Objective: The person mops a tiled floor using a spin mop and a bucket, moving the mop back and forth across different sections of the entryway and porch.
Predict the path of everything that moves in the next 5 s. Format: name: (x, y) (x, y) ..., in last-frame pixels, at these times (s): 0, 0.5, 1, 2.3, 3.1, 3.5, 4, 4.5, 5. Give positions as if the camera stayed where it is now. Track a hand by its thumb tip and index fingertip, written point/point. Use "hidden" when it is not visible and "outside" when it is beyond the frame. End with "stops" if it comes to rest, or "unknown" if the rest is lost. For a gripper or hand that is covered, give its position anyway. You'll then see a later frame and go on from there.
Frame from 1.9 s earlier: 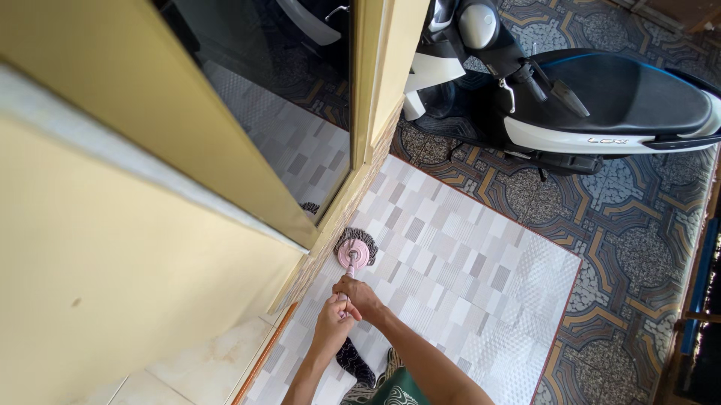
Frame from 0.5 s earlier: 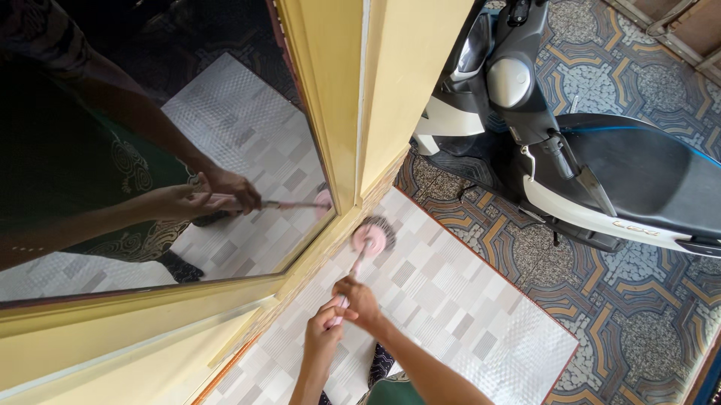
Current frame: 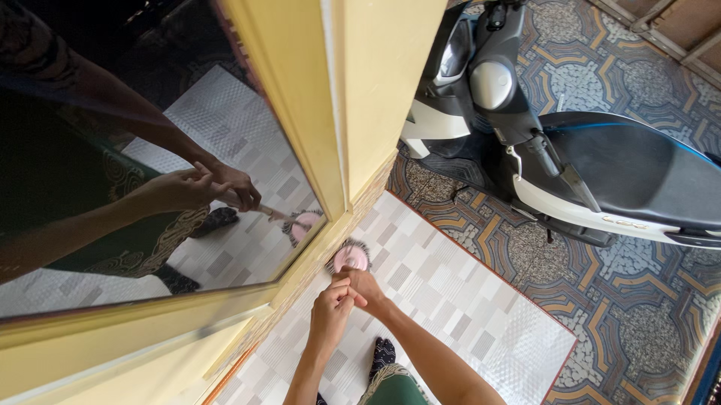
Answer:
pink spin mop with grey strands: (350, 261) (398, 210) (486, 278) (450, 275) (418, 264) (524, 316) (492, 283) (547, 295) (563, 322)
left hand: (350, 295)/(359, 302) (398, 257)/(394, 255) (441, 289)/(443, 286) (397, 292)/(398, 289) (391, 310)/(391, 307) (491, 366)/(492, 361) (469, 327)/(468, 325) (529, 345)/(532, 340) (515, 355)/(527, 347)
right hand: (339, 293)/(340, 287) (380, 244)/(379, 242) (436, 281)/(441, 275) (398, 281)/(402, 277) (381, 288)/(383, 285) (475, 337)/(477, 335) (445, 303)/(447, 300) (498, 314)/(500, 312) (493, 326)/(497, 324)

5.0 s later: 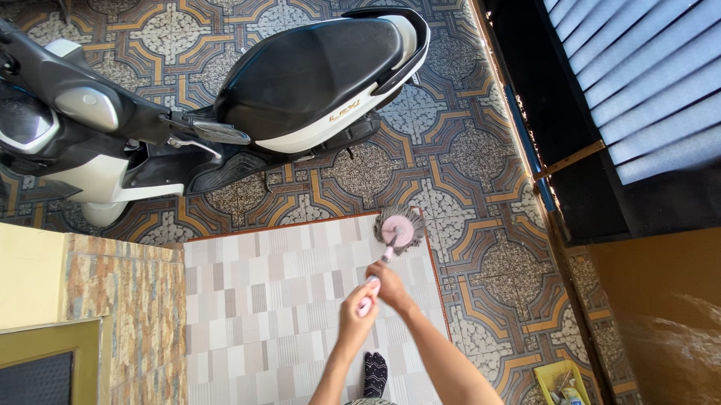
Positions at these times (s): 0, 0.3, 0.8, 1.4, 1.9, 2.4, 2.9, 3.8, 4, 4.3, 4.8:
pink spin mop with grey strands: (395, 235) (315, 274) (349, 242) (362, 207) (212, 215) (254, 202) (319, 189) (278, 204) (343, 192) (409, 184) (427, 243)
left hand: (376, 304)/(378, 289) (307, 338)/(305, 332) (350, 297)/(349, 291) (341, 267)/(341, 261) (224, 267)/(221, 267) (263, 248)/(260, 249) (294, 244)/(292, 244) (289, 252)/(287, 252) (344, 244)/(341, 242) (404, 241)/(402, 238) (422, 264)/(420, 263)
right hand: (366, 283)/(369, 277) (295, 318)/(296, 314) (336, 280)/(338, 276) (338, 254)/(339, 242) (220, 270)/(217, 260) (262, 249)/(260, 240) (301, 236)/(300, 229) (281, 251)/(278, 245) (335, 237)/(333, 232) (393, 229)/(392, 223) (400, 266)/(403, 258)

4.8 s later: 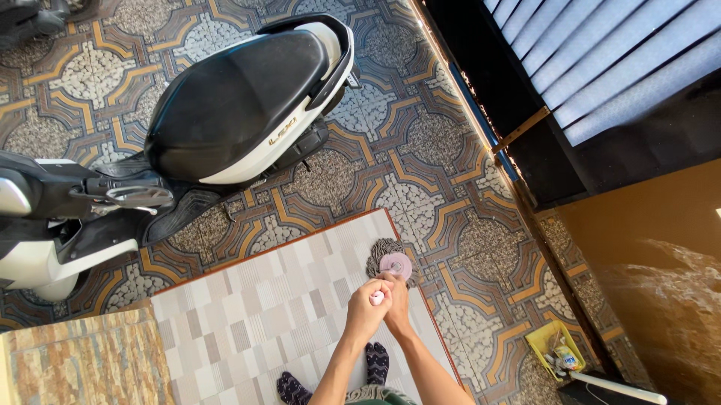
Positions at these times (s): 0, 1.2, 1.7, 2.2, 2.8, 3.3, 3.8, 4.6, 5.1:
pink spin mop with grey strands: (394, 268) (453, 344) (390, 263) (418, 362) (343, 246) (358, 343) (338, 289) (340, 306) (205, 355)
left hand: (389, 297)/(387, 295) (432, 362)/(429, 362) (400, 338)/(398, 336) (393, 349)/(392, 351) (343, 329)/(344, 328) (331, 351)/(331, 351) (342, 353)/(342, 353) (334, 376)/(334, 371) outside
right hand: (373, 291)/(375, 282) (413, 345)/(419, 338) (377, 302)/(375, 293) (373, 338)/(376, 332) (330, 292)/(328, 283) (318, 338)/(323, 327) (329, 317)/(330, 309) (329, 341)/(328, 336) outside/(213, 400)

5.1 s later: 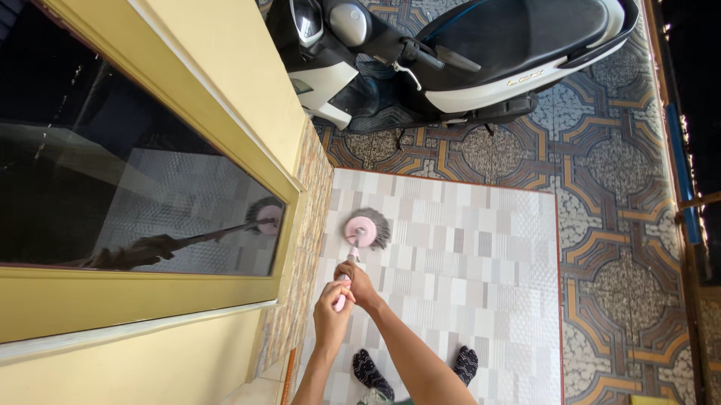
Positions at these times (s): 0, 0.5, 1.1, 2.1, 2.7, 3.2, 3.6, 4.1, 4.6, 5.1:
pink spin mop with grey strands: (359, 235) (392, 262) (443, 291) (454, 324) (402, 316) (358, 336) (437, 346) (332, 330) (401, 354) (591, 400)
left hand: (352, 295)/(350, 297) (389, 318)/(390, 317) (390, 343)/(389, 347) (446, 376)/(444, 374) (375, 387)/(375, 389) outside (394, 398)/(395, 401) (318, 401)/(319, 404) outside outside
right hand: (336, 283)/(338, 279) (374, 301)/(376, 296) (384, 323)/(395, 316) (425, 343)/(426, 337) (367, 354)/(370, 349) (350, 370)/(352, 367) (393, 374)/(398, 368) (312, 367)/(315, 361) (393, 385)/(394, 382) outside

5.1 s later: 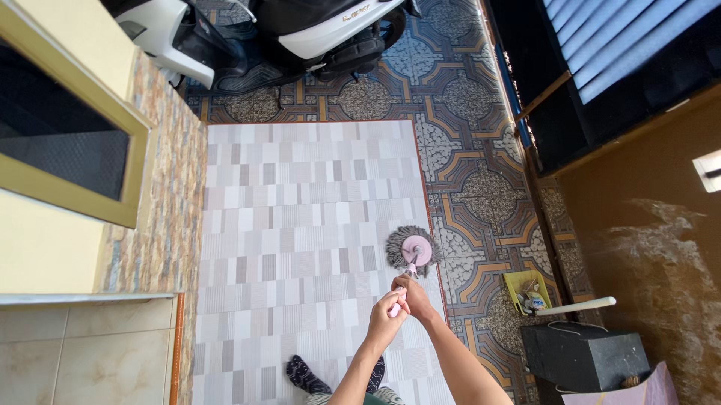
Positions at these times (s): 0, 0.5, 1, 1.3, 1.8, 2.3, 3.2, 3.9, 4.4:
pink spin mop with grey strands: (416, 253) (350, 251) (328, 226) (387, 214) (334, 205) (297, 183) (414, 205) (373, 130) (332, 165)
left hand: (405, 309)/(404, 310) (325, 298)/(325, 298) (333, 263)/(331, 263) (370, 256)/(368, 255) (291, 252)/(291, 253) (306, 215)/(302, 214) (389, 183)/(391, 187) (354, 173)/(355, 174) (330, 159)/(332, 162)
right hand: (390, 293)/(393, 289) (317, 286)/(319, 280) (318, 261)/(320, 258) (364, 253)/(367, 249) (289, 250)/(295, 244) (290, 226)/(292, 223) (377, 208)/(384, 207) (347, 182)/(349, 178) (320, 198)/(320, 195)

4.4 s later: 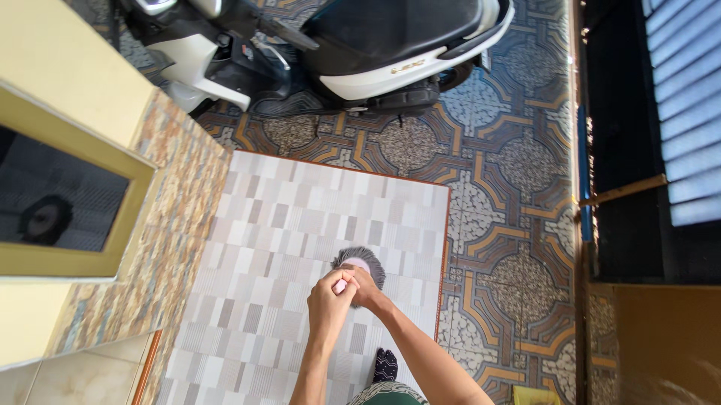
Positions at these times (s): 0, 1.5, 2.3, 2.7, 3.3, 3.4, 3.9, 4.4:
pink spin mop with grey strands: (356, 267) (172, 401) (398, 391) (281, 371) (251, 337) (292, 322) (377, 349) (359, 371)
left hand: (352, 283)/(354, 284) outside outside outside outside outside outside outside
right hand: (336, 289)/(338, 283) outside outside outside (253, 383)/(257, 377) (286, 367)/(288, 363) (347, 372)/(350, 366) (340, 386)/(343, 374)

